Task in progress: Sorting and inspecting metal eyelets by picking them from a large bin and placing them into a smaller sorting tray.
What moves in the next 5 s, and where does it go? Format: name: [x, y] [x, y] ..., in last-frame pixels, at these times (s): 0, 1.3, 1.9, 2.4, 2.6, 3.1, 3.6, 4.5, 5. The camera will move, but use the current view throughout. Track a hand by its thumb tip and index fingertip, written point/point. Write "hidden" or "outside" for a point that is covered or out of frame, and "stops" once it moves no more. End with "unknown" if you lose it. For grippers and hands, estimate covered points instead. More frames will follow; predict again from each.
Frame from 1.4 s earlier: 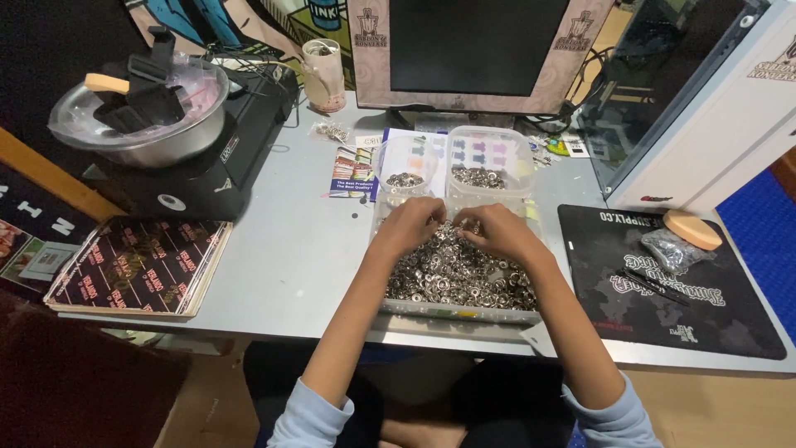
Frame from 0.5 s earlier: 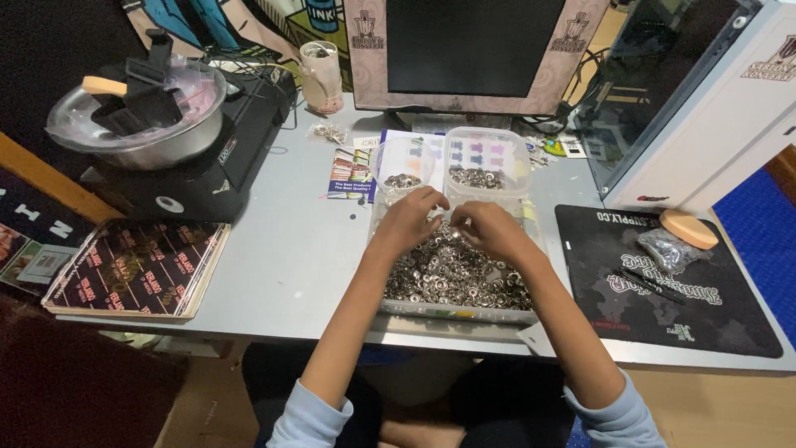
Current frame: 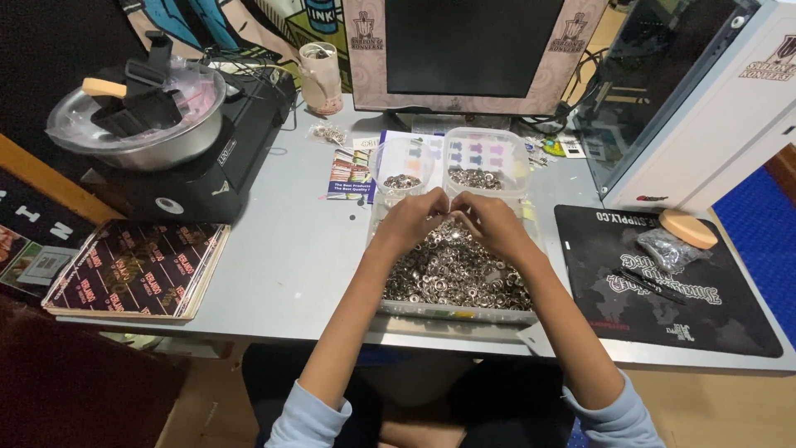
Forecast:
left hand: [439, 222]/[445, 211] [445, 229]/[444, 224] [445, 230]/[444, 222] [443, 233]/[443, 217] [445, 222]/[450, 209] [419, 190]/[417, 181] [418, 190]/[426, 180] [443, 230]/[444, 226] [422, 225]/[432, 214]
right hand: [456, 216]/[454, 213] [459, 227]/[451, 220] [464, 218]/[454, 210] [473, 208]/[461, 200] [461, 220]/[447, 214] [474, 235]/[460, 231] [470, 241]/[461, 233] [467, 201]/[467, 192] [451, 231]/[444, 220]

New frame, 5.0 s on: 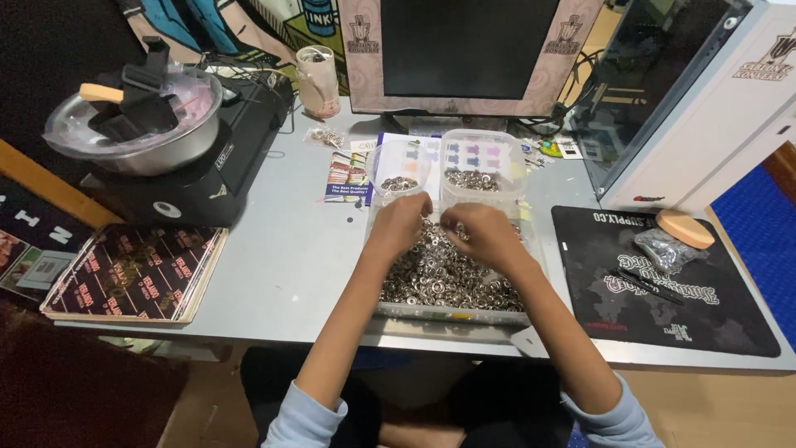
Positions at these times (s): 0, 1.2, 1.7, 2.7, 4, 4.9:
left hand: [418, 227]/[427, 216] [430, 232]/[437, 224] [438, 220]/[442, 210] [429, 256]/[431, 248] [431, 236]/[439, 231] [430, 235]/[438, 227]
right hand: [446, 233]/[439, 222] [473, 237]/[464, 233] [446, 218]/[445, 211] [480, 198]/[474, 175] [454, 248]/[450, 248] [471, 205]/[462, 199]

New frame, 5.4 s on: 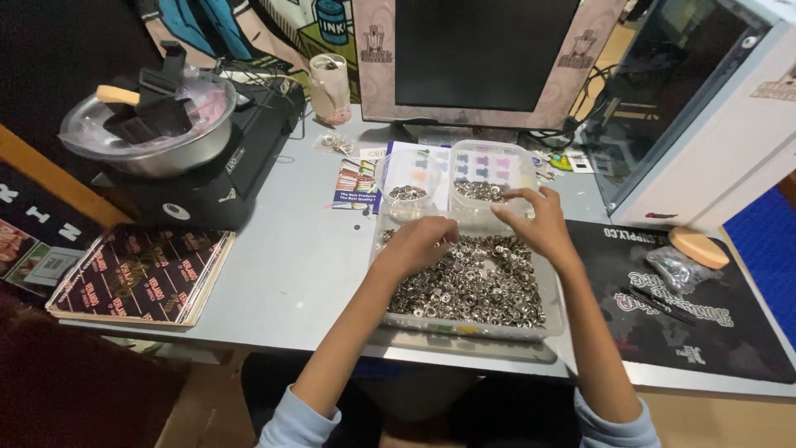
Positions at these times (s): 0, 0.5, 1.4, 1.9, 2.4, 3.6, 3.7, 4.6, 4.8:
square clear plastic container: [493, 180] [520, 153] [489, 199] [490, 203] [491, 211] [492, 215] [491, 214] [492, 216] [480, 195]
left hand: [444, 249]/[453, 243] [433, 238]/[442, 223] [448, 227]/[442, 215] [448, 230]/[440, 220] [445, 234]/[436, 226] [442, 230]/[438, 227] [442, 232]/[437, 222] [444, 237]/[438, 232] [440, 228]/[428, 215]
right hand: [494, 212]/[504, 196] [538, 171]/[553, 166] [509, 267]/[523, 223] [488, 229]/[471, 224] [501, 213]/[496, 209] [475, 242]/[451, 233] [494, 230]/[465, 223] [520, 225]/[499, 216] [504, 266]/[499, 238]

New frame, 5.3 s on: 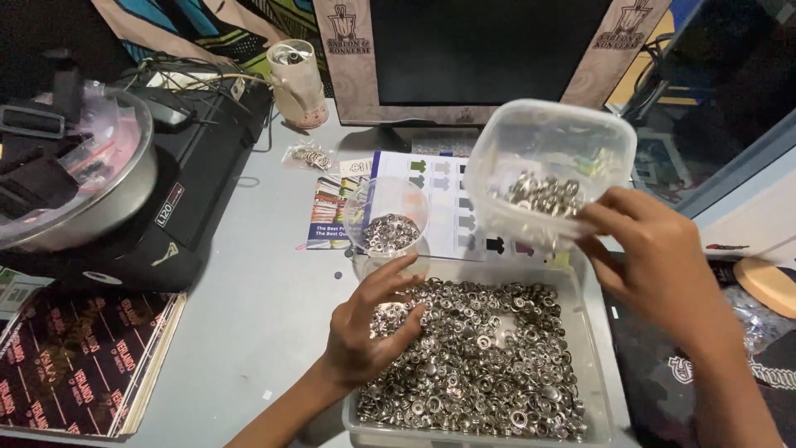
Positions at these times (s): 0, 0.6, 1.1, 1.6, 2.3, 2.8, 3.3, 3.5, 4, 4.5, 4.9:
square clear plastic container: [549, 174] [502, 209] stops
round clear plastic cup: [388, 220] [389, 218] [368, 216] [379, 216] [400, 210] stops
left hand: [425, 312]/[408, 278] [386, 265]/[378, 251] [356, 222]/[352, 214] [367, 228]/[360, 224] [456, 297]/[453, 271] [447, 291]/[457, 275] [455, 298]/[461, 274] [456, 301]/[452, 285] [461, 320]/[455, 297] [459, 320]/[460, 304] [461, 319]/[456, 304]
right hand: [581, 239]/[579, 224] [539, 248]/[550, 245] [545, 260]/[540, 255] [547, 262]/[536, 256] [464, 354]/[454, 337] [475, 329]/[476, 330] [455, 311]/[444, 305] [460, 301]/[458, 299] [463, 307]/[462, 307] [466, 312]/[465, 314] [465, 311]/[463, 306]

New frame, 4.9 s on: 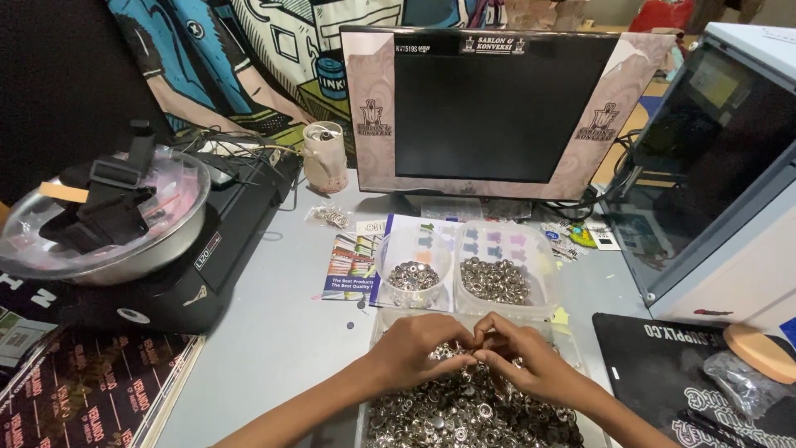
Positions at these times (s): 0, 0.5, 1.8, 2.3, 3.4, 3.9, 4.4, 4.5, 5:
left hand: [472, 363]/[468, 348] [460, 346]/[463, 333] [444, 364]/[453, 351] [456, 367]/[465, 356] [466, 325]/[466, 314] [465, 322]/[466, 318] [411, 286]/[420, 273] [414, 289]/[422, 272] [440, 313]/[440, 323]
right hand: [476, 355]/[473, 350] [477, 345]/[474, 347] [473, 392]/[463, 379] [477, 364]/[459, 360] [480, 322]/[467, 304] [475, 327]/[478, 302] [462, 366]/[460, 356] [467, 386]/[466, 374] [471, 381]/[468, 372]

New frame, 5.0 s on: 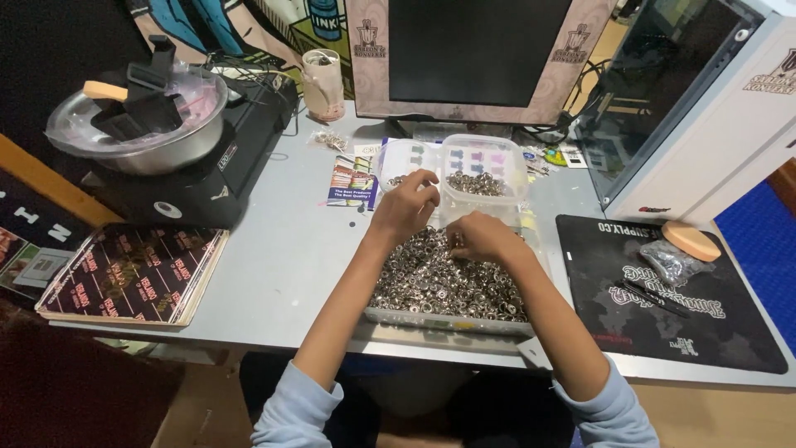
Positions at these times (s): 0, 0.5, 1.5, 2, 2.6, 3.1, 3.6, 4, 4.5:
handful of metal eyelets: hidden hidden hidden hidden [454, 283] [450, 243] hidden hidden hidden
left hand: [428, 199]/[428, 205] [450, 206]/[447, 200] [407, 176]/[407, 170] [436, 246]/[424, 222] [465, 324]/[424, 287] [452, 270]/[440, 237] [435, 235]/[439, 229] [453, 252]/[453, 243] [449, 240]/[442, 232]
right hand: [452, 256]/[451, 250] [452, 214]/[452, 203] [456, 240]/[457, 237] [492, 277]/[485, 270] [459, 287]/[464, 278] [451, 250]/[445, 233] [465, 225]/[456, 196] [463, 229]/[453, 203] [456, 240]/[443, 219]

